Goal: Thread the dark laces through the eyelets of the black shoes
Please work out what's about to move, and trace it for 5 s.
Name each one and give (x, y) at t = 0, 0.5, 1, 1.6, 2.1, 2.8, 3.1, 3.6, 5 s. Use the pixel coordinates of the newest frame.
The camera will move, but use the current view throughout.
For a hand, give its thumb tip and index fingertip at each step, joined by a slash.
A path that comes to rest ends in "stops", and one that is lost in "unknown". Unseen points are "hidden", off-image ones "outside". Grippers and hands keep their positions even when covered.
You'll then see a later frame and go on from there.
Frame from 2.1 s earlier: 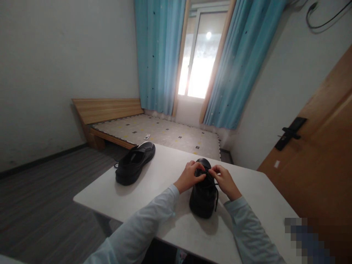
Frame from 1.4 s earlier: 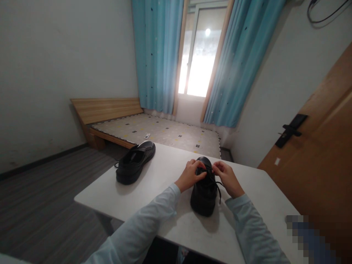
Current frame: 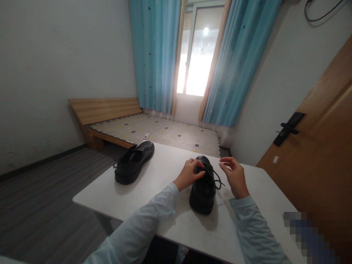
black shoelace: (215, 176) (206, 168) (206, 168) (205, 167) (200, 165) (199, 172) (205, 169) (209, 168) (215, 162)
left hand: (204, 173)/(204, 168) (205, 170)/(204, 168) (204, 168)/(203, 168) (204, 166)/(203, 167) (198, 159)/(193, 158) (192, 153)/(194, 156) (200, 162)/(202, 161) (205, 175)/(204, 164) (204, 174)/(200, 164)
right hand: (219, 162)/(221, 161) (209, 170)/(206, 163) (209, 171)/(206, 165) (208, 171)/(206, 165) (208, 171)/(206, 165) (209, 169)/(210, 167) (213, 166)/(211, 167) (210, 168)/(212, 170) (223, 162)/(225, 158)

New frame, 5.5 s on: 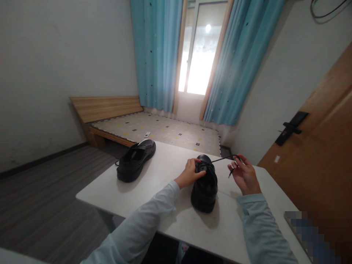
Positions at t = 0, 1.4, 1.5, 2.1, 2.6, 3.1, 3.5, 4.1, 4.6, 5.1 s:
black shoelace: (221, 159) (205, 167) (205, 166) (205, 166) (204, 165) (204, 164) (203, 163) (200, 162) (198, 159) (198, 164)
left hand: (204, 173)/(201, 163) (201, 166)/(201, 165) (201, 165)/(201, 165) (203, 165)/(201, 165) (202, 163)/(201, 164) (205, 165)/(200, 162) (200, 157)/(195, 156) (194, 157)/(194, 156) (189, 151)/(189, 152) (195, 159)/(195, 159)
right hand: (236, 159)/(239, 156) (211, 177)/(210, 163) stops

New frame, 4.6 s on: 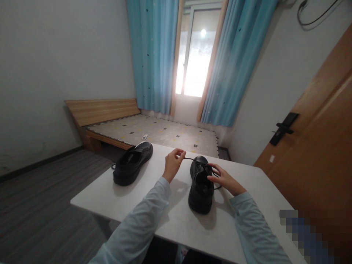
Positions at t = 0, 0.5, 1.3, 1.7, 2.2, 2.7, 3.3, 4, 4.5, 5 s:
black shoelace: (194, 161) (195, 165) (210, 170) (214, 176) (214, 174) (214, 168) (212, 167) (213, 170) (214, 167) (216, 166)
left hand: (185, 152)/(185, 154) (191, 160)/(191, 160) (198, 168)/(198, 163) (201, 173)/(199, 163) stops
right hand: (208, 177)/(207, 165) (208, 177)/(208, 164) (211, 171)/(211, 169) (209, 168)/(210, 168) (210, 165)/(212, 168) (210, 165)/(213, 163) (216, 163)/(219, 161) (213, 168)/(215, 170) (224, 166)/(227, 169) (229, 165)/(233, 166)

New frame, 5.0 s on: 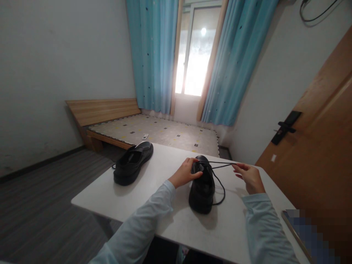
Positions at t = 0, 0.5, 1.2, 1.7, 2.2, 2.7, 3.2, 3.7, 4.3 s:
black shoelace: (217, 166) (219, 168) (218, 177) (212, 169) (207, 167) (206, 166) (205, 166) (204, 166) (201, 164)
left hand: (201, 174)/(199, 162) (201, 174)/(199, 162) (202, 173)/(200, 163) (198, 165)/(199, 163) (197, 166)/(198, 163) (198, 167)/(198, 164) (198, 166)/(198, 165) (197, 164)/(197, 164) (199, 162)/(194, 161)
right hand: (231, 165)/(235, 165) (238, 160)/(241, 160) (226, 163)/(225, 164) (209, 175)/(208, 162) stops

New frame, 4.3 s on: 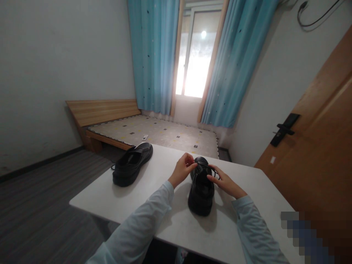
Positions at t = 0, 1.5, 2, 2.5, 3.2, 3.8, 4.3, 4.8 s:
black shoelace: (200, 166) (192, 159) (192, 158) (202, 169) (217, 168) (222, 168) (221, 173) (211, 170)
left hand: (198, 164)/(193, 162) (182, 150)/(181, 150) (190, 155)/(188, 154) (199, 169)/(200, 168) (195, 162)/(197, 162) (195, 167)/(199, 162) stops
right hand: (208, 176)/(207, 165) (209, 176)/(208, 164) (207, 175)/(204, 164) (204, 177)/(204, 161) (228, 161)/(228, 159) (239, 160)/(242, 159) (230, 163)/(230, 163) (208, 171)/(208, 162)

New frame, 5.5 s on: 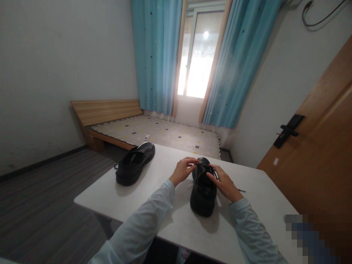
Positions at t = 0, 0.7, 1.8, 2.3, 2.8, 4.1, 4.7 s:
black shoelace: (202, 167) (197, 163) (190, 163) (184, 156) (180, 152) (185, 163) (188, 163)
left hand: (197, 166)/(200, 161) (194, 160)/(194, 162) (182, 164)/(183, 165) (173, 152)/(174, 153) (164, 145)/(164, 146) (188, 160)/(188, 155) (188, 162)/(188, 162)

